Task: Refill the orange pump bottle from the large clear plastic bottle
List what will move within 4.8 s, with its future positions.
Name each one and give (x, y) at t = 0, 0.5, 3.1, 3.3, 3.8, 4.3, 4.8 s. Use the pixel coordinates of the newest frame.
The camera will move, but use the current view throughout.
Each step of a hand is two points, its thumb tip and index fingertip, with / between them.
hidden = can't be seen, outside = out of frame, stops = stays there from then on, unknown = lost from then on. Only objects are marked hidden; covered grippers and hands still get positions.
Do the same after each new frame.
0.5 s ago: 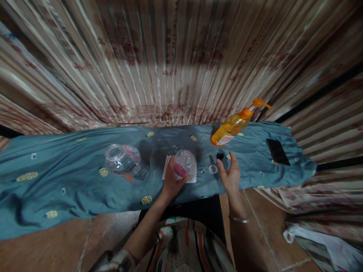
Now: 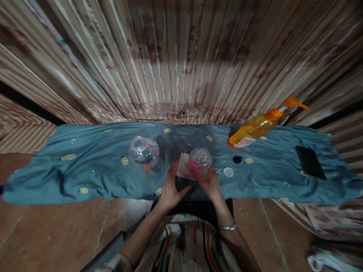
large clear plastic bottle with orange stripe: (147, 156) (148, 156) (156, 176) (154, 175) (152, 175) (151, 173) (148, 172)
left hand: (189, 185)/(178, 164) (154, 166)/(144, 159) (133, 191)/(138, 178) (130, 189)/(135, 174) (125, 188)/(125, 168) (125, 183)/(123, 167) (121, 184)/(115, 166)

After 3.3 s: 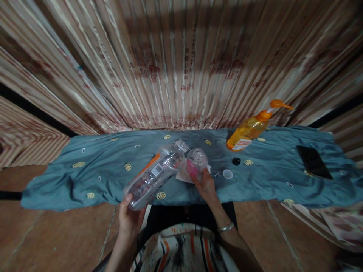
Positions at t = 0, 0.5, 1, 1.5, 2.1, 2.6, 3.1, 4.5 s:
large clear plastic bottle with orange stripe: (154, 176) (151, 175) (150, 173) (147, 172) (145, 172) (147, 171) stops
left hand: (133, 190)/(137, 178) (127, 187)/(128, 172) (128, 183)/(126, 170) (124, 183)/(119, 169) (122, 183)/(119, 173) (121, 182)/(128, 176) (123, 181)/(126, 175) (129, 190)/(116, 166)

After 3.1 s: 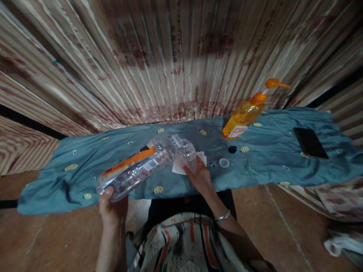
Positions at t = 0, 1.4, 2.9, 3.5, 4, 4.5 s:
left hand: (112, 182)/(116, 175) (116, 191)/(102, 167) (119, 188)/(99, 166) unknown

